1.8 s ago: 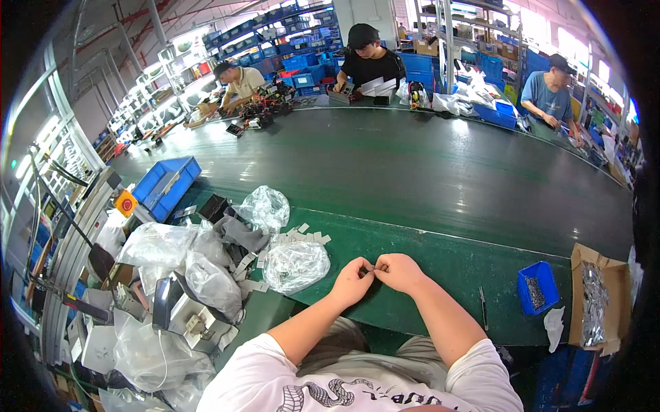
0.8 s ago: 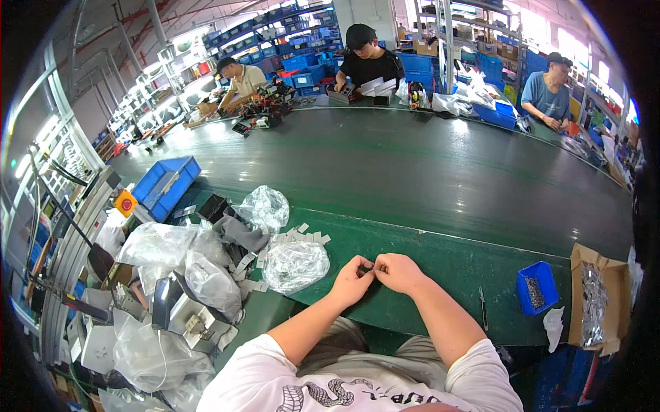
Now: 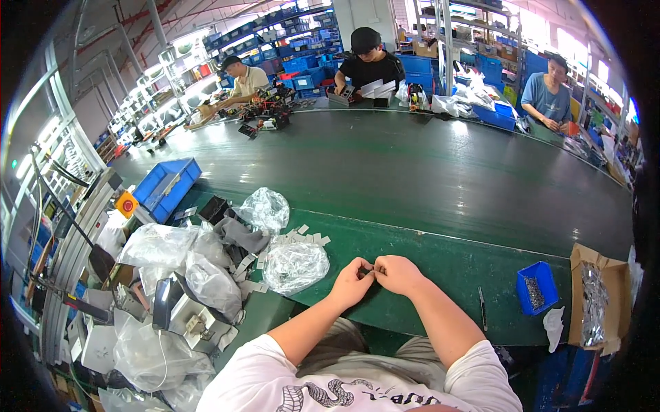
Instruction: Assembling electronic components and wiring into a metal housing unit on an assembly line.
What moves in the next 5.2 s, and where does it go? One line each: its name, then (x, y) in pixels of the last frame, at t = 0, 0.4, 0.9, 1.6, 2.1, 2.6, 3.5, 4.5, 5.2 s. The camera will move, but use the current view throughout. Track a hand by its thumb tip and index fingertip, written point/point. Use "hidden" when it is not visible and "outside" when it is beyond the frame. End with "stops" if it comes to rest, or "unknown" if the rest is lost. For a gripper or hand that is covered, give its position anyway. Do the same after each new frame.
black metal inverter housing with circuit board: (343, 98) (343, 98) (343, 98) (343, 98) (343, 98) (343, 98) (388, 121) (400, 299) (384, 299)
left hand: (373, 274)/(369, 269) (372, 273)/(368, 269) (373, 273)/(369, 268) (372, 273)/(367, 268) (330, 200)/(325, 193) (291, 145)/(293, 157) (347, 166)/(341, 158) (373, 324)/(372, 317) (324, 294)/(317, 283)
right hand: (376, 275)/(378, 273) (376, 274)/(378, 273) (375, 273)/(378, 272) (375, 273)/(379, 273) (382, 256)/(387, 261) (372, 266)/(377, 267) (375, 270)/(380, 272) (375, 340)/(383, 340) (403, 331)/(409, 331)

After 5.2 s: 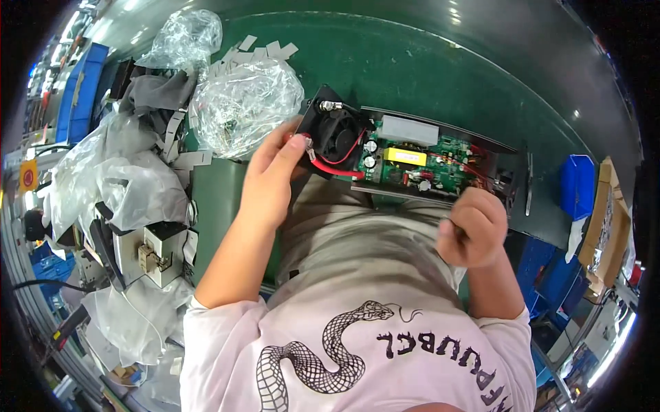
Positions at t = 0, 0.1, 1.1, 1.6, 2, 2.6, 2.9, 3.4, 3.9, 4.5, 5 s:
black metal inverter housing with circuit board: (412, 157) (408, 160) (420, 181) (433, 185) (433, 184) (423, 178) (424, 177) (432, 164) stops
small metal screw: hidden hidden hidden hidden hidden (455, 246) (456, 244) (456, 241) (414, 274) (417, 264) (451, 192)
left hand: (300, 146)/(284, 124) (318, 167)/(297, 126) (394, 205)/(403, 110) (389, 194)/(420, 140) (392, 193)/(418, 140) (392, 190)/(406, 132) (389, 188)/(410, 137) (408, 155)/(386, 76) (404, 271)/(421, 264) (407, 264)/(421, 256) (410, 219)/(421, 212)
right hand: (444, 218)/(455, 221) (448, 227)/(459, 228) (437, 261)/(457, 253) (450, 270)/(459, 258) (452, 275)/(463, 265) (444, 249)/(463, 238) (442, 245)/(463, 236) (446, 237)/(465, 233) (423, 281)/(428, 275) (418, 275)/(419, 267) (449, 202)/(453, 201)

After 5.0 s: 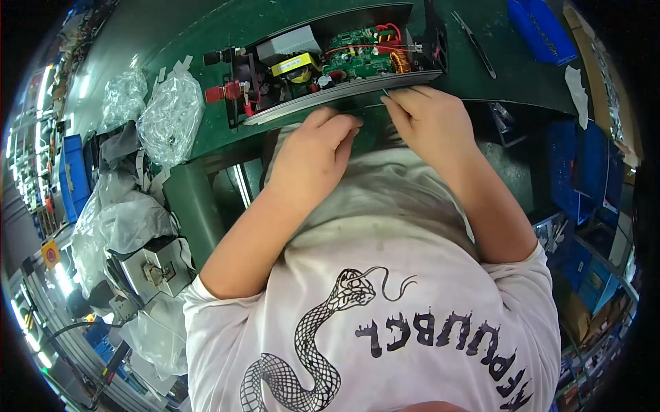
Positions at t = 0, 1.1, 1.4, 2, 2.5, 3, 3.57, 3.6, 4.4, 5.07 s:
black metal inverter housing with circuit board: (332, 66) (332, 65) (332, 64) (329, 64) (331, 73) (331, 85) (335, 76) (338, 76) (311, 37) (320, 39)
small metal screw: (386, 92) (386, 91) (387, 91) (386, 90) (387, 106) hidden hidden hidden hidden hidden
left hand: (349, 137)/(357, 124) (344, 118)/(354, 103) (345, 119)/(356, 101) (345, 103)/(344, 92) (350, 113)/(348, 99) (349, 138)/(351, 120) (354, 126)/(359, 107) (354, 130)/(361, 107) (359, 70)/(356, 59) (183, 143)/(181, 143)
right hand: (389, 103)/(394, 100) (387, 98)/(395, 95) (392, 98)/(402, 94) (399, 93)/(401, 69) (400, 107)/(405, 88) (409, 127)/(414, 109) (406, 116)/(398, 100) (406, 115)/(397, 100) (398, 63)/(374, 38) (394, 141)/(388, 117)

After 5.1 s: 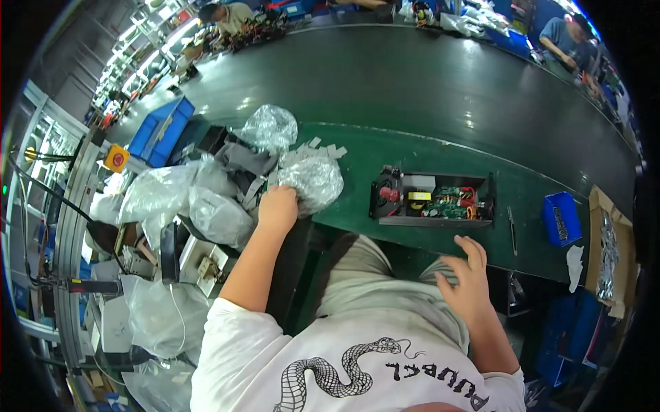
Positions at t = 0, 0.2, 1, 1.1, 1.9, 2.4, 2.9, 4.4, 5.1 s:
black metal inverter housing with circuit board: (433, 200) (433, 200) (433, 200) (433, 200) (433, 200) (433, 200) (436, 198) (465, 140) (506, 78)
left hand: (294, 199)/(291, 198) (292, 198)/(290, 198) (363, 245)/(363, 242) (386, 265)/(386, 262) (385, 278)/(386, 273) (371, 263)/(369, 260) (374, 264)/(371, 260) (376, 263)/(374, 258) (385, 267)/(381, 263)
right hand: (443, 277)/(447, 261) (440, 281)/(444, 266) (418, 276)/(419, 266) (406, 279)/(406, 268) (399, 279)/(400, 274) (414, 235)/(416, 233) (418, 229)/(423, 227) (456, 161)/(458, 147) (580, 173)/(582, 173)

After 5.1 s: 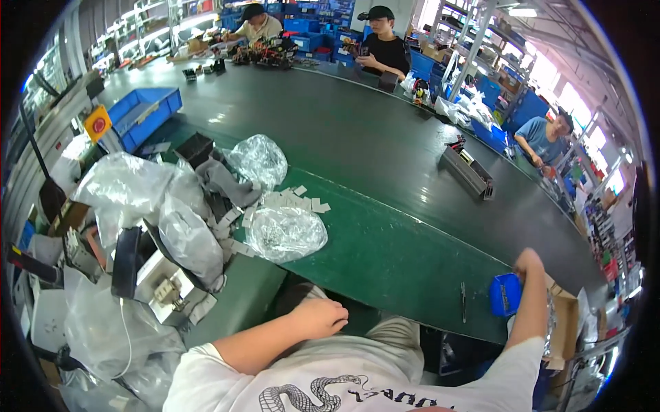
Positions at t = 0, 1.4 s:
right hand: (512, 252)/(514, 252) (499, 280)/(500, 283)

